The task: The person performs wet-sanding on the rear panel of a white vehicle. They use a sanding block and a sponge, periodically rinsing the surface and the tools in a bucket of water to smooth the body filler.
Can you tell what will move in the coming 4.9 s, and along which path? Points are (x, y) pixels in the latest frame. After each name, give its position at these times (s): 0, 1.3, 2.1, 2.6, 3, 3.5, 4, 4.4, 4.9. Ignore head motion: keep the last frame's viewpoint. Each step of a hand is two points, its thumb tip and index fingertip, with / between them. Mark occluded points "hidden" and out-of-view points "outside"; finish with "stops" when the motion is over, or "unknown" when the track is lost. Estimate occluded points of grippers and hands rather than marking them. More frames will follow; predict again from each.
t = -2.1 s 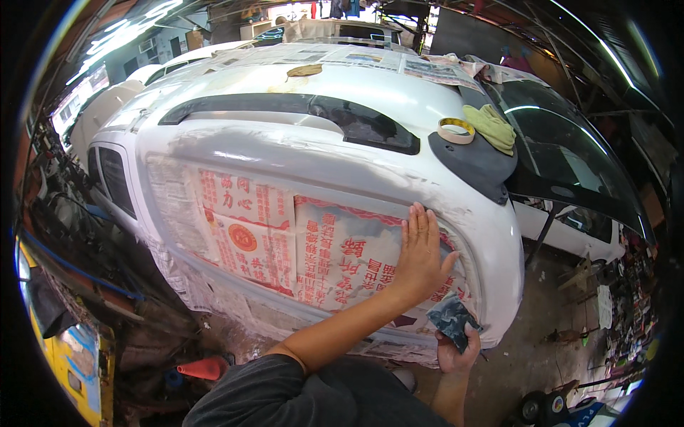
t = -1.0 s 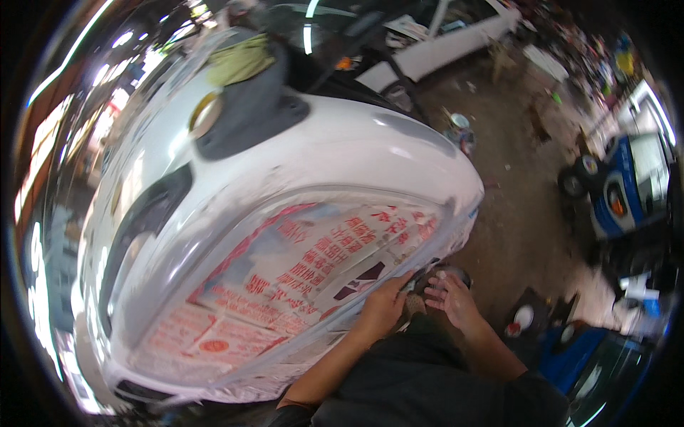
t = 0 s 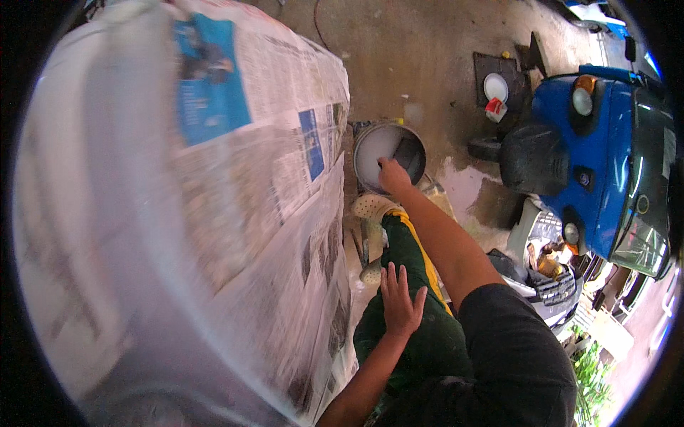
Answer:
dark folded sandpaper: (382, 163) (516, 249) (546, 245) hidden (542, 209) hidden outside outside outside
left hand: (425, 288)/(403, 267) (490, 176)/(511, 179) (536, 251)/(527, 245) (536, 342)/(552, 305) (506, 394)/(518, 350) outside/(320, 406) unknown
right hand: (384, 171)/(382, 162) (525, 275)/(530, 239) (560, 245)/(553, 218) unknown

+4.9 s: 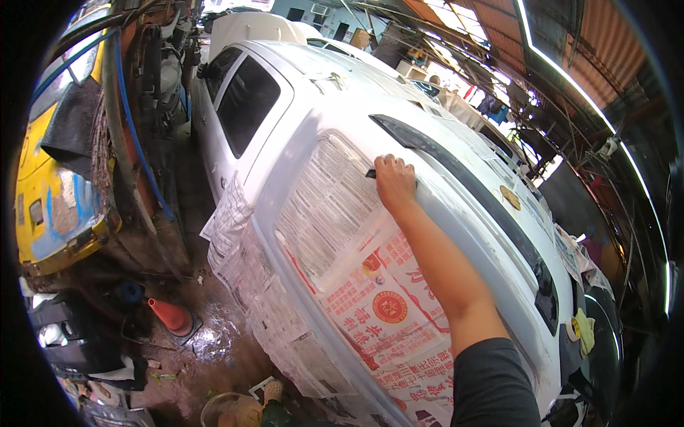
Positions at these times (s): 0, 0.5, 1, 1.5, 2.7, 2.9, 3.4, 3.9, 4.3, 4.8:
dark folded sandpaper: (374, 174) (449, 243) (493, 295) (403, 195) (513, 327) (522, 364) (448, 424) outside (467, 317) (493, 279)
right hand: (382, 172)/(382, 168) (451, 249)/(457, 238) (487, 299)/(497, 291) (409, 196)/(410, 192) (512, 334)/(520, 323) (515, 371)/(525, 363) (468, 425)/(473, 418) (488, 420)/(473, 421) (519, 409)/(501, 401) (552, 352)/(536, 346)

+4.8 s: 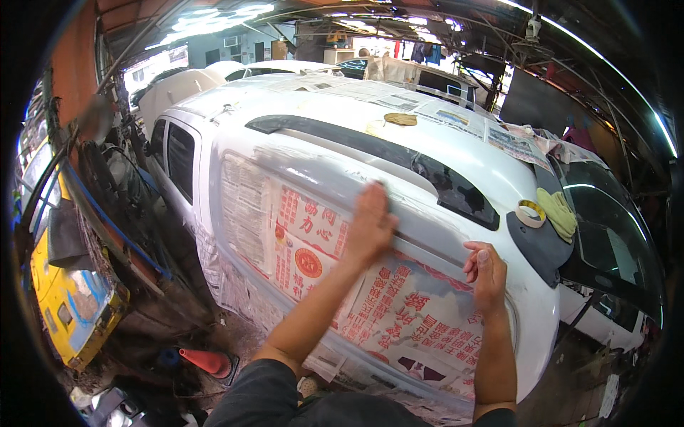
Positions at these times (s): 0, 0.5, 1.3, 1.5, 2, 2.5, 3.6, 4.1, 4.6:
dark folded sandpaper: (379, 200) (306, 168) (296, 158) (357, 180) (332, 170) (277, 155) (257, 150) (265, 153) (320, 164)
left hand: (387, 214)/(371, 184) (325, 174)/(314, 155) (313, 168)/(307, 151) (354, 191)/(351, 171) (341, 178)/(322, 160) (280, 162)/(271, 147) (265, 151)/(251, 142) (274, 155)/(258, 143) (333, 181)/(317, 155)
right hand: (482, 251)/(463, 250) (495, 222)/(473, 240) (495, 217)/(470, 226) (502, 219)/(477, 227) (499, 222)/(477, 229) (503, 221)/(478, 232) (511, 221)/(486, 231) stops

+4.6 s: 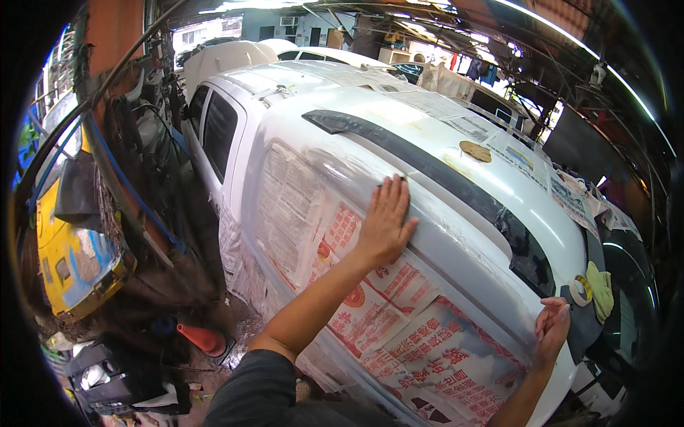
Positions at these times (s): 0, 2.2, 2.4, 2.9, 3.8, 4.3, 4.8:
dark folded sandpaper: (395, 188) (437, 226) (378, 182) (432, 233) (434, 396) hidden hidden
left hand: (406, 211)/(394, 176) (434, 228)/(427, 201) (399, 191)/(386, 170) (453, 263)/(445, 227) (443, 401)/(460, 370) (256, 392)/(262, 397) (243, 399)/(253, 405)
right hand: (572, 305)/(545, 304) (565, 300)/(537, 302) (563, 298)/(534, 299) (571, 296)/(539, 297) (511, 327)/(515, 304) (410, 273)/(410, 229) (324, 196)/(323, 164)

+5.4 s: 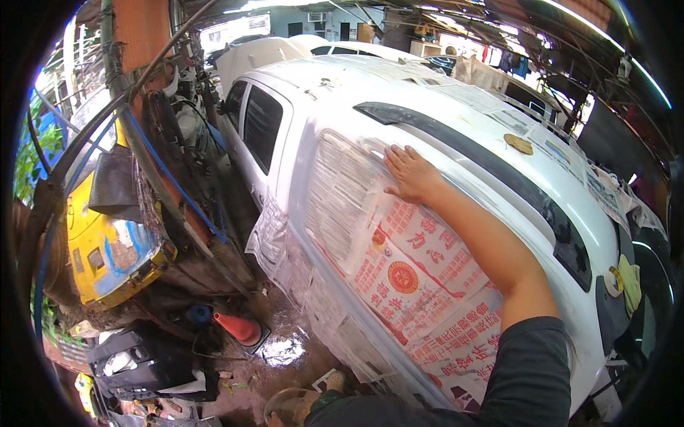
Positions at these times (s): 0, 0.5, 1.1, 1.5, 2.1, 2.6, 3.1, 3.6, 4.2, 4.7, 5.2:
dark folded sandpaper: hidden hidden hidden hidden (326, 386) (413, 404) (530, 267) (437, 178) (493, 226) (409, 165) (536, 271)
left hand: (271, 400)/(281, 405) (277, 397)/(285, 403) (297, 393)/(298, 399) (312, 385)/(309, 390) (328, 385)/(321, 391) (397, 393)/(402, 397) (345, 380)/(343, 381) (326, 380)/(326, 383) (308, 394)/(309, 393) (320, 396)/(322, 394) (334, 381)/(334, 374)
right hand: (386, 188)/(387, 156) (434, 233)/(434, 194) (486, 286)/(491, 246) (518, 324)/(528, 285) (485, 380)/(505, 351) (435, 407)/(406, 381) (513, 291)/(523, 259) (414, 207)/(419, 171) (465, 258)/(475, 220) (391, 195)/(396, 162) (507, 304)/(521, 265)

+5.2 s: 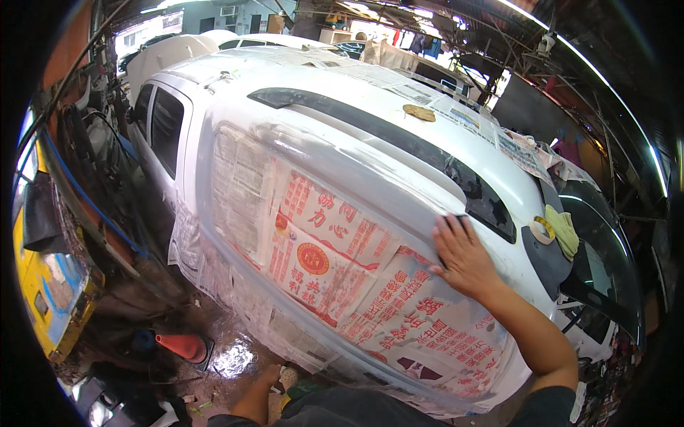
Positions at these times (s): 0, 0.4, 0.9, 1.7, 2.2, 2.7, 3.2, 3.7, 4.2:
dark folded sandpaper: (453, 232) (304, 144) (339, 169) (494, 331) (448, 382) (451, 393) (447, 388) (458, 394) (450, 388)
left hand: (286, 378)/(283, 371) (280, 393)/(277, 391) (272, 391)/(272, 394) (328, 361)/(330, 347) (378, 357)/(379, 339) (408, 288)/(404, 248) (409, 236)/(392, 201) (499, 322)/(500, 284) (464, 300)/(462, 262)
right hand: (428, 268)/(435, 228) (289, 178)/(290, 143) (322, 206)/(322, 169) (474, 352)/(504, 321) (452, 388)/(448, 368) (458, 400)/(447, 378) (464, 395)/(443, 375) (478, 403)/(457, 380) (474, 398)/(451, 374)

